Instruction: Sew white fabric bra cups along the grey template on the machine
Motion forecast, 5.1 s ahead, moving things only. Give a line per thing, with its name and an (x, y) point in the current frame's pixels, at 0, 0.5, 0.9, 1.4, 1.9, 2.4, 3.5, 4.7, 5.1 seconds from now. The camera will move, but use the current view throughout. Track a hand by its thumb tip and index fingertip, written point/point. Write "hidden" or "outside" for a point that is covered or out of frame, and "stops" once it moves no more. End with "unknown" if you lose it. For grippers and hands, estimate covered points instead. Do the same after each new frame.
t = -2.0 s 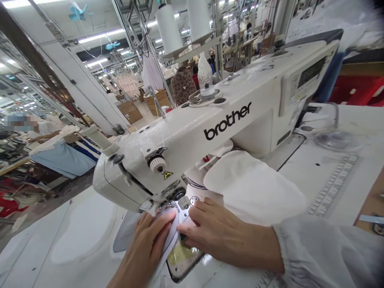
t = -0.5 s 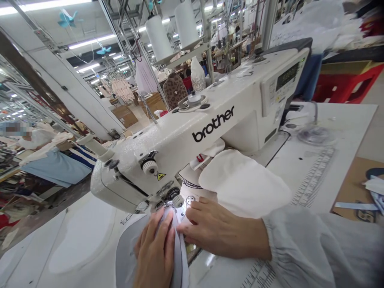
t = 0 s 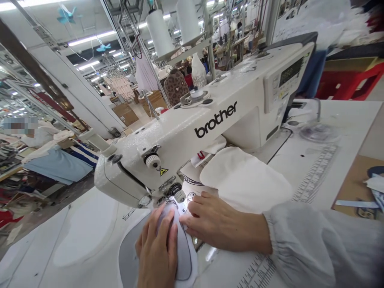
grey bra cup template: (153, 250) (155, 249) (155, 253) (157, 258) (157, 251) (154, 245) (144, 240) (142, 248) (143, 250)
white fabric bra cup piece: (157, 251) (158, 251) (160, 257) (159, 264) (160, 254) (157, 247) (150, 241) (146, 249) (146, 251)
left hand: (170, 226)/(173, 211) (170, 221)/(169, 208) (169, 222)/(169, 208) (171, 232)/(170, 211) (173, 241)/(181, 223) (172, 230)/(178, 215) (168, 223)/(177, 214) (164, 224)/(174, 212) (164, 223)/(175, 213)
right hand: (187, 223)/(193, 226) (195, 221)/(196, 227) (207, 241)/(202, 244) (207, 269)/(200, 260) (207, 264)/(200, 256) (202, 248)/(197, 242) (188, 227)/(189, 218) (188, 219)/(189, 220) (188, 216)/(188, 219)

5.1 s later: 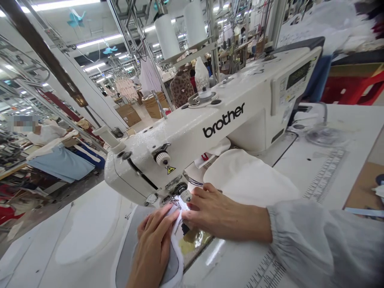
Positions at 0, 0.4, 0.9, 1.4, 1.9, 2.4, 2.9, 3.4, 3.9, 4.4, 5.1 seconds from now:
grey bra cup template: (146, 250) (150, 251) (154, 249) (162, 250) (164, 249) (164, 250) (166, 253) (175, 261) (178, 258) (177, 257) (174, 251)
white fabric bra cup piece: (149, 251) (153, 252) (157, 250) (165, 252) (167, 250) (167, 252) (169, 254) (177, 262) (180, 260) (179, 259) (176, 253)
left hand: (167, 223)/(178, 214) (169, 225)/(178, 212) (169, 226)/(177, 212) (173, 226)/(177, 211) (172, 224)/(177, 211) (172, 227)/(177, 211) (172, 227)/(176, 210) (177, 225)/(177, 210) (179, 222)/(178, 209) (177, 218)/(176, 207) (174, 212)/(174, 205)
right hand: (192, 217)/(192, 220) (194, 213)/(191, 217) (194, 213)/(199, 219) (194, 215)/(198, 219) (195, 214)/(199, 220) (198, 267)/(196, 244) (198, 259)/(205, 247) (205, 242)/(213, 237) (209, 244)/(214, 232) (204, 231)/(209, 225) (203, 216)/(207, 220)

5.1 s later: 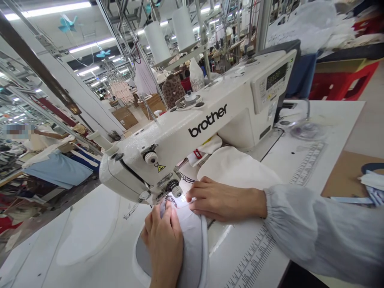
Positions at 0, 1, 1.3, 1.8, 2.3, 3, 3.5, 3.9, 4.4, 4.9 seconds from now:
grey bra cup template: (170, 245) (162, 236) (160, 234) (160, 233) (159, 229) (152, 218) (151, 214) (147, 213) (146, 214) (145, 219)
white fabric bra cup piece: (172, 246) (165, 238) (163, 236) (163, 236) (162, 230) (158, 220) (156, 217) (152, 215) (150, 214) (150, 219)
left hand: (169, 209)/(170, 202) (166, 206)/(169, 205) (168, 205)/(169, 214) (168, 202)/(166, 217) (168, 208)/(169, 205) (168, 207)/(168, 213) (170, 219)/(176, 215) (168, 214)/(173, 211) (168, 214)/(173, 210) (166, 216)/(172, 208)
right hand: (196, 210)/(200, 214) (194, 214)/(196, 215) (193, 215)/(190, 215) (192, 217)/(193, 219) (192, 218)/(190, 220) (184, 223)/(185, 222) (185, 224)/(185, 220) (187, 223)/(180, 213) (186, 224)/(183, 218) (186, 224)/(187, 218)

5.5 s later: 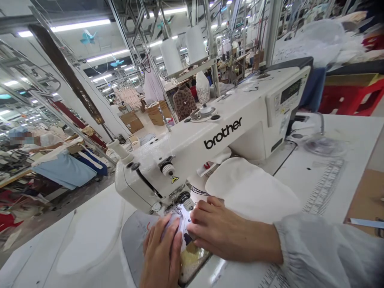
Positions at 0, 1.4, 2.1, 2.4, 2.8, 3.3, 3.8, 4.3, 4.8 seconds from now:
grey bra cup template: (146, 242) (154, 261) (157, 264) (157, 270) (155, 277) (160, 272) (153, 268) (77, 279) (77, 279)
white fabric bra cup piece: (149, 244) (157, 263) (162, 266) (163, 271) (161, 275) (164, 275) (171, 283) (164, 264) (160, 252)
left hand: (173, 237)/(177, 221) (176, 236)/(178, 219) (177, 228)/(176, 216) (177, 226)/(175, 215) (176, 228)/(173, 215) (158, 242)/(152, 228) (118, 257)/(119, 254) unknown
right hand: (194, 240)/(198, 236) (194, 240)/(198, 236) (197, 236)/(202, 239) (208, 254)/(204, 260) outside outside outside outside (209, 284)/(215, 284)

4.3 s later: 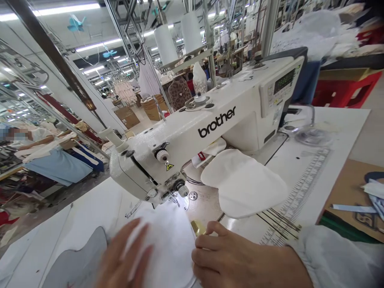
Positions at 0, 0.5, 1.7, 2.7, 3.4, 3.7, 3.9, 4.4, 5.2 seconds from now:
white fabric bra cup piece: (161, 246) (157, 236) (145, 230) (143, 237) (147, 241) (156, 243) (160, 243) (165, 244) (162, 242)
right hand: (203, 275)/(209, 276) (202, 261)/(208, 261) (187, 222)/(186, 222) (186, 215)/(190, 213) (187, 215)/(193, 215) (186, 210)/(192, 212) (190, 220)/(196, 221) (190, 216)/(199, 216) (192, 215)/(202, 215)

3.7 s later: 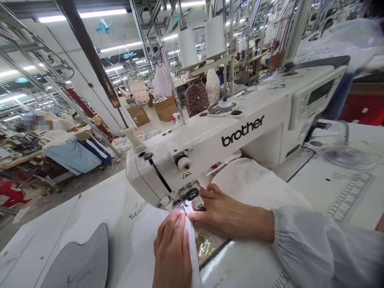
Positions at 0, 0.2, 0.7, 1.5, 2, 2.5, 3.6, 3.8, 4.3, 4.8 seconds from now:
white fabric bra cup piece: (159, 252) (164, 252) (168, 255) (165, 252) (164, 245) (166, 250) outside outside outside outside
left hand: (180, 233)/(184, 217) (181, 239)/(186, 221) (181, 236)/(183, 216) (181, 224)/(181, 213) (178, 224)/(178, 212) (178, 223)/(181, 211) outside outside outside (147, 286)/(139, 251)
right hand: (195, 221)/(200, 223) (198, 233)/(204, 235) (199, 228)/(208, 230) (200, 227)/(211, 229) (200, 226)/(211, 228) (200, 231)/(208, 235) (184, 270)/(200, 281) (189, 265)/(202, 277) (194, 263)/(197, 272) (197, 261)/(192, 264)

